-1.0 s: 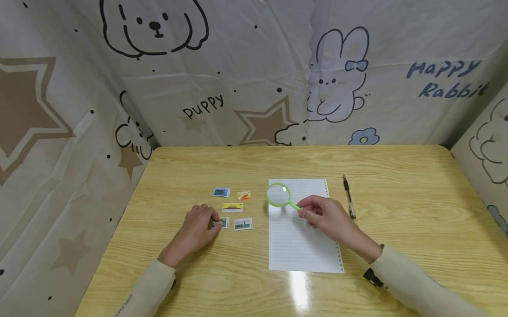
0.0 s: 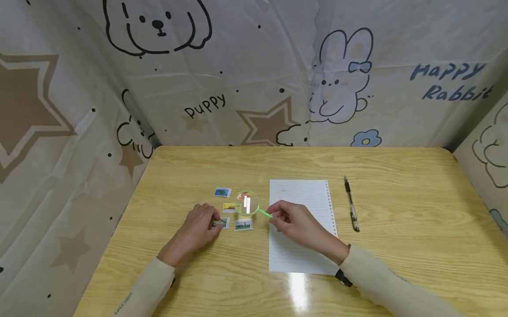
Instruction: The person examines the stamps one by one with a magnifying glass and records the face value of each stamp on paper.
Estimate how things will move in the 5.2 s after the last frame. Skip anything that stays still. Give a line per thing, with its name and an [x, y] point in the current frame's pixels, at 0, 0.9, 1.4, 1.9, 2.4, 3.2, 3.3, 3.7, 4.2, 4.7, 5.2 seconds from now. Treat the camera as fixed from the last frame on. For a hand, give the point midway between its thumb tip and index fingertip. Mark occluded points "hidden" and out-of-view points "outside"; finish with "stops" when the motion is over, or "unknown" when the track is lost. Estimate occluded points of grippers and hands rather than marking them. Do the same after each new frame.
green magnifying glass: [252, 206] [237, 219] [234, 225] [236, 224] [237, 223] [261, 206] [264, 205] [279, 201] [297, 196] [318, 191] [340, 185]
right hand: [268, 217] [255, 226] [252, 230] [253, 229] [256, 229] [274, 218] [277, 217] [289, 214] [306, 213] [324, 208] [342, 204]

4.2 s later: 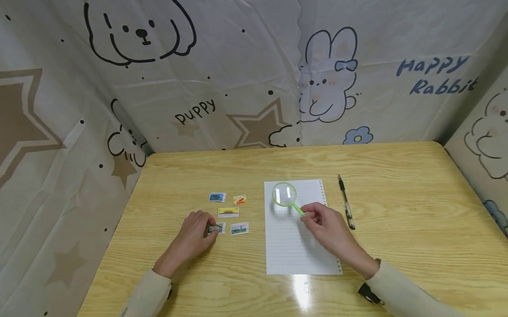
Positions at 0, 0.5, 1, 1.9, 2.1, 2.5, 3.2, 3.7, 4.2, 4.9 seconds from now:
green magnifying glass: [288, 198] [311, 190] [334, 182] [360, 182] [364, 185] [370, 187] [369, 191] [368, 192] [367, 187] [367, 187]
left hand: [217, 227] [217, 228] [217, 228] [217, 227] [217, 228] [217, 229] [217, 229] [229, 225] [260, 225] [272, 229]
right hand: [300, 213] [318, 208] [335, 202] [360, 199] [363, 200] [370, 201] [370, 206] [366, 209] [366, 207] [346, 194]

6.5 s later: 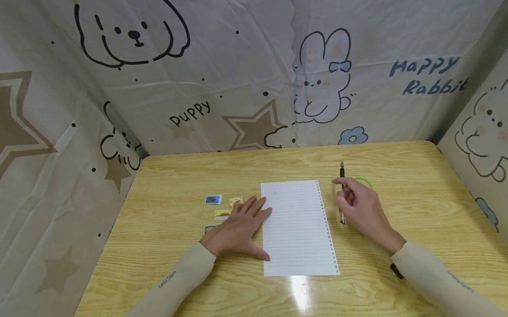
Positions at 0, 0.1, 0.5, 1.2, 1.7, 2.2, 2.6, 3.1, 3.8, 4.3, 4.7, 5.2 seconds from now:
black pen: [343, 192] [338, 190] [341, 176] [341, 183] [319, 183] [311, 182] [310, 183] [313, 181] [314, 182] [317, 181] [319, 179] [314, 181]
right hand: [334, 188] [333, 186] [331, 185] [319, 181] [299, 186] [294, 185] [293, 187] [296, 186] [298, 186] [299, 185] [298, 183] [304, 178]

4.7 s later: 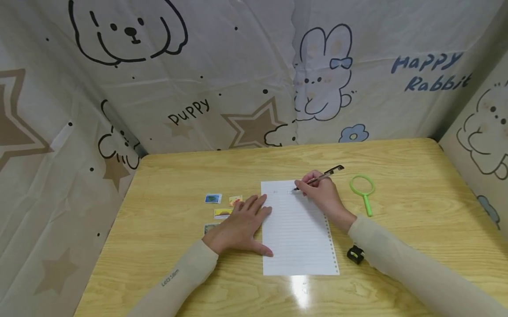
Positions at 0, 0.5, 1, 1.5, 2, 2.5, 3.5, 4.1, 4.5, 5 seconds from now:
black pen: [319, 178] [314, 180] [314, 181] [316, 184] [329, 184] [337, 186] [340, 193] [340, 196] [338, 198] [337, 199]
right hand: [298, 182] [304, 177] [304, 176] [313, 178] [322, 181] [327, 185] [328, 198] [330, 203] stops

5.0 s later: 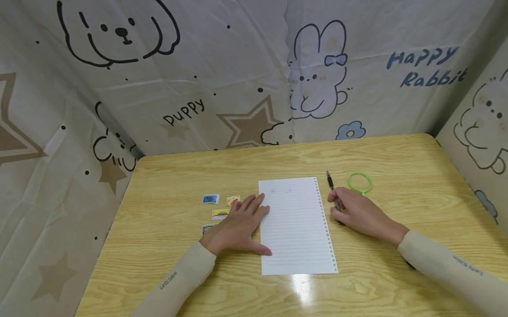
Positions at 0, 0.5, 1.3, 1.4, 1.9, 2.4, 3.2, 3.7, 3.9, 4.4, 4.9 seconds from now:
green magnifying glass: [361, 186] [361, 186] [361, 186] [361, 186] [361, 186] [361, 188] [360, 189] [357, 185] [351, 181] [328, 177] [301, 180]
left hand: [269, 227] [269, 226] [266, 223] [265, 222] [255, 218] [245, 215] [225, 213] stops
right hand: [329, 203] [329, 199] [350, 193] [351, 194] [358, 196] [362, 200] [362, 200] [360, 196] [354, 191] [335, 189] [311, 193]

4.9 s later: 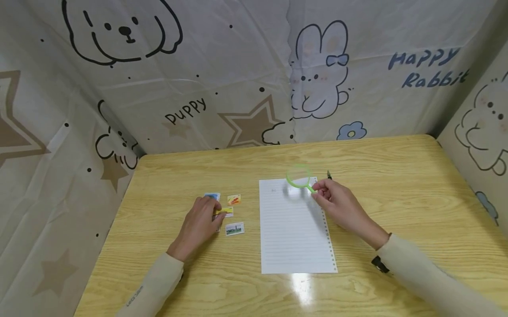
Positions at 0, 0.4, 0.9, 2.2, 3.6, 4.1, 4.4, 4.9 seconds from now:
green magnifying glass: [302, 180] [280, 182] [260, 190] [236, 208] [239, 202] [249, 196] [259, 192] [271, 190]
right hand: [311, 192] [290, 194] [272, 199] [251, 213] [253, 210] [260, 206] [269, 203] [279, 201]

